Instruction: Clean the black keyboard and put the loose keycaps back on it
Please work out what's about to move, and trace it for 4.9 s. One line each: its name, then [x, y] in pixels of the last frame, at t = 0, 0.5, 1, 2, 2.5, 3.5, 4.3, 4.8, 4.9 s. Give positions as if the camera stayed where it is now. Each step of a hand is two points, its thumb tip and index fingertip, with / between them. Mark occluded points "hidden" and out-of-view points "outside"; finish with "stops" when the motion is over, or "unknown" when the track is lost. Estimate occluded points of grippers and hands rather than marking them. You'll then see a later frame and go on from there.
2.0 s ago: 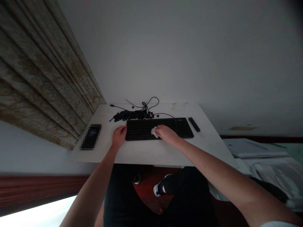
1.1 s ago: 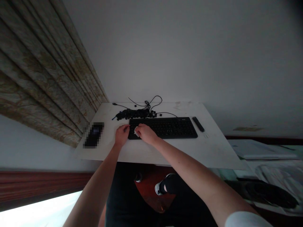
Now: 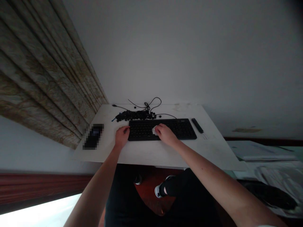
crumpled white wipe: [155, 131] [136, 133] [140, 132] [160, 131] [182, 131] [181, 129] [175, 130] [172, 134] [170, 134]
right hand: [156, 130]/[155, 133] [137, 135]/[137, 137] [144, 134]/[143, 137] [166, 133]/[165, 137] [187, 133]/[186, 138] [185, 130]/[180, 127] [181, 133]/[173, 131] [175, 141]/[167, 138] [173, 141]/[165, 139]

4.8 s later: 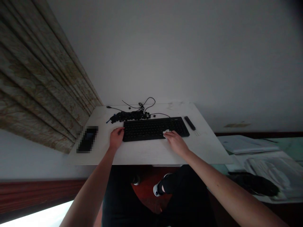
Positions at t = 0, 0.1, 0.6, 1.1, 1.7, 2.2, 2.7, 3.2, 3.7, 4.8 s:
crumpled white wipe: [166, 132] [163, 133] [167, 133] [174, 132] [164, 132] [182, 132] [177, 132] [176, 130] [179, 132] [176, 131]
right hand: [168, 139]/[161, 137] [166, 140]/[159, 138] [169, 140]/[162, 138] [175, 136]/[169, 135] [166, 138]/[160, 136] [186, 136]/[180, 134] [179, 137]/[173, 135] [177, 133]/[171, 131] [180, 136]/[174, 135] [180, 132]/[174, 132]

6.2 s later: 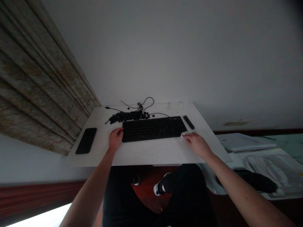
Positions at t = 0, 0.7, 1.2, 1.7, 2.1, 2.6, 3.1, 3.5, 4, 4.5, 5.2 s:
crumpled white wipe: [184, 135] [183, 135] [176, 131] [169, 132] [162, 131] [136, 135] [126, 134] [123, 134] [130, 135] [132, 136] [146, 131]
right hand: [187, 138]/[180, 137] [190, 138]/[182, 136] [176, 136]/[170, 134] [170, 134]/[168, 129] [164, 137]/[159, 136] [136, 144]/[130, 144] [124, 143]/[120, 144] [123, 140]/[122, 142] [132, 136]/[129, 139] [134, 137]/[134, 140] [146, 137]/[150, 137]

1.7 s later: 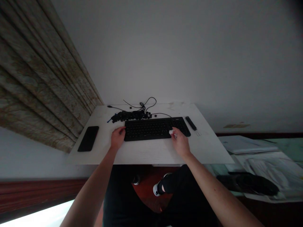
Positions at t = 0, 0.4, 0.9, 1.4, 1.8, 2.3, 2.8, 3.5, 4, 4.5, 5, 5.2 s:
crumpled white wipe: [171, 132] [164, 131] [138, 134] [128, 133] [125, 133] [132, 134] [135, 135] [149, 130] [145, 131] [128, 133] [136, 136] [134, 133]
right hand: [173, 134]/[170, 129] [166, 137]/[161, 136] [138, 143]/[132, 143] [126, 143]/[122, 143] [126, 139]/[124, 141] [134, 136]/[132, 138] [136, 136]/[136, 139] [149, 137]/[152, 137] [149, 133]/[145, 135] [129, 137]/[130, 137] [140, 136]/[138, 138] [138, 135]/[134, 136]

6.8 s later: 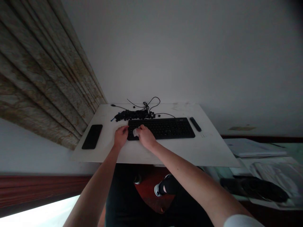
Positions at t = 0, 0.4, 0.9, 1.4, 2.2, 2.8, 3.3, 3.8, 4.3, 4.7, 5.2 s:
crumpled white wipe: [136, 132] [130, 133] [152, 131] [141, 132] [155, 132] [167, 131] [177, 131] [165, 130] [191, 130] [166, 131] [186, 127]
left hand: [126, 130]/[129, 127] [127, 129]/[129, 127] [127, 130]/[130, 127] [137, 136]/[140, 132] [150, 138]/[153, 133] stops
right hand: [141, 134]/[137, 134] [132, 137]/[130, 136] [154, 136]/[151, 135] [143, 136]/[141, 135] [156, 136]/[153, 135] [170, 136]/[164, 134] [181, 138]/[175, 135] [171, 137]/[164, 132] [194, 135]/[188, 131] [170, 139]/[164, 134] [190, 131]/[183, 126]

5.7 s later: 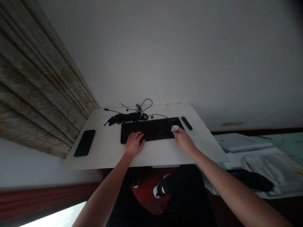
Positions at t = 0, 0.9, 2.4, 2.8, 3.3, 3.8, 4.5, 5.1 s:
crumpled white wipe: [175, 128] [170, 124] [170, 125] [172, 126] [175, 123] [175, 131] [160, 134] [152, 135]
left hand: [143, 141]/[144, 135] [143, 140]/[144, 135] [143, 140]/[144, 135] [143, 140]/[144, 135] [141, 139]/[143, 134] [128, 139]/[125, 131] [130, 142]/[126, 132] [130, 142]/[127, 134]
right hand: [177, 136]/[171, 134] [174, 127]/[168, 125] [174, 128]/[168, 126] [176, 130]/[169, 129] [181, 126]/[173, 124] [180, 132]/[172, 133] [164, 135]/[157, 136] [155, 137]/[150, 138]

